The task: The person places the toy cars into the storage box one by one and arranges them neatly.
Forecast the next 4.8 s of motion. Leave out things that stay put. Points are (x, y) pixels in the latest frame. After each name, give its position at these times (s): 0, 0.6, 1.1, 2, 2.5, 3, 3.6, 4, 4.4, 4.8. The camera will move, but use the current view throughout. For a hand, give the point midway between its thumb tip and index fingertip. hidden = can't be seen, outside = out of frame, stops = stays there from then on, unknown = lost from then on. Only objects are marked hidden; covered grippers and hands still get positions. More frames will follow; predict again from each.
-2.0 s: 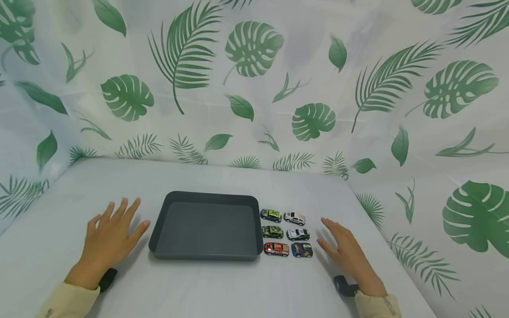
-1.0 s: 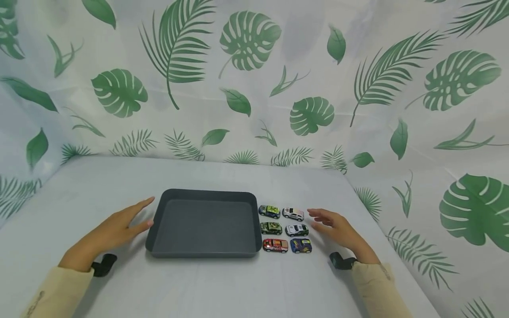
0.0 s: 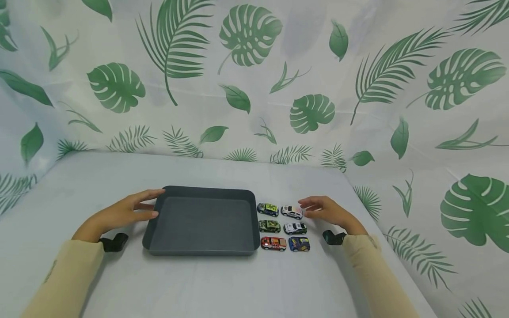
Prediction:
white and pink toy car: (291, 212) (292, 212) (293, 212) (292, 207) (286, 203) (274, 204) (255, 203) (243, 203) (233, 202) (224, 202)
right hand: (308, 208) (303, 212) (303, 212) (302, 206) (296, 203) (285, 203) (266, 202) (254, 202) (244, 201) (237, 200)

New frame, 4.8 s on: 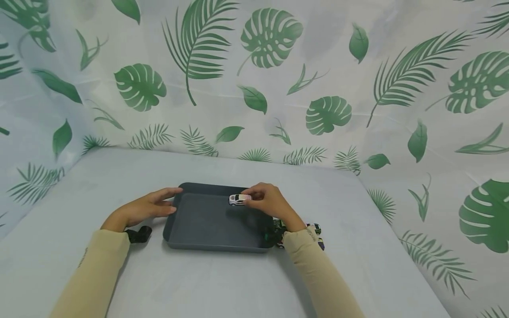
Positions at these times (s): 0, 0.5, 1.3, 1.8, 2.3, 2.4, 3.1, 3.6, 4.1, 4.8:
white and pink toy car: (240, 200) (229, 200) (217, 200) (209, 199) (199, 199) (198, 199) (193, 200) stops
right hand: (252, 199) (242, 198) (229, 199) (220, 198) (211, 198) (209, 197) (205, 198) (207, 198) (213, 196) (223, 200)

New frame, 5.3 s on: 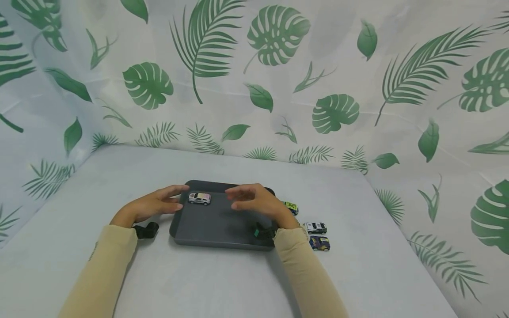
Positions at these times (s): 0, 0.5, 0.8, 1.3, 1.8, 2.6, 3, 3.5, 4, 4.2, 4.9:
right hand: (238, 200) (247, 201) (252, 202) (259, 202) (267, 205) (280, 212) (289, 216) (303, 214) (315, 215) (319, 218) (321, 227)

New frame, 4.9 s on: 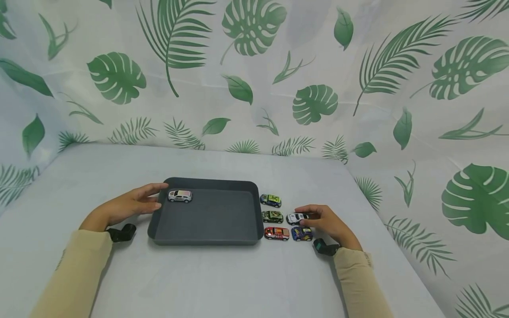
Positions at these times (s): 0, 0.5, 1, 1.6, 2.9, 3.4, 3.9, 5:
white, black and green toy car: (298, 218) (298, 218) (298, 218) (298, 212) (279, 206) (268, 204) (255, 205) (230, 207)
right hand: (305, 217) (305, 218) (305, 217) (306, 212) (287, 205) (277, 203) (265, 204) (240, 206)

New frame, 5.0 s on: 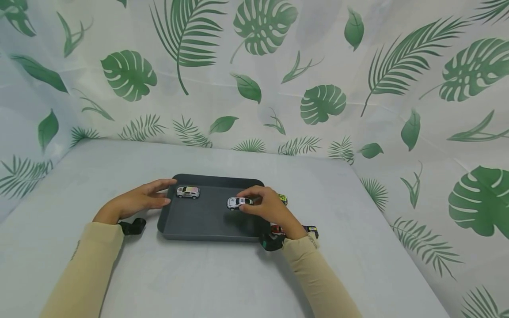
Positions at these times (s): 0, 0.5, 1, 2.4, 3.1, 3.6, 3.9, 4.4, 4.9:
white, black and green toy car: (239, 203) (228, 200) (217, 200) (198, 202) (189, 202) (185, 204) stops
right hand: (248, 203) (237, 199) (225, 199) (208, 200) (198, 200) (194, 202) (193, 204) (194, 201) (202, 203)

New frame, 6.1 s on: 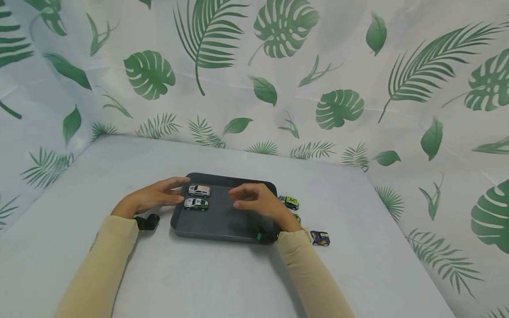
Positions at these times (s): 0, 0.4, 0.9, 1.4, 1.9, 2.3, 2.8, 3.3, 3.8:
right hand: (241, 199) (250, 201) (259, 203) (263, 206) (269, 210) (278, 211) (289, 216) (305, 220) (321, 225)

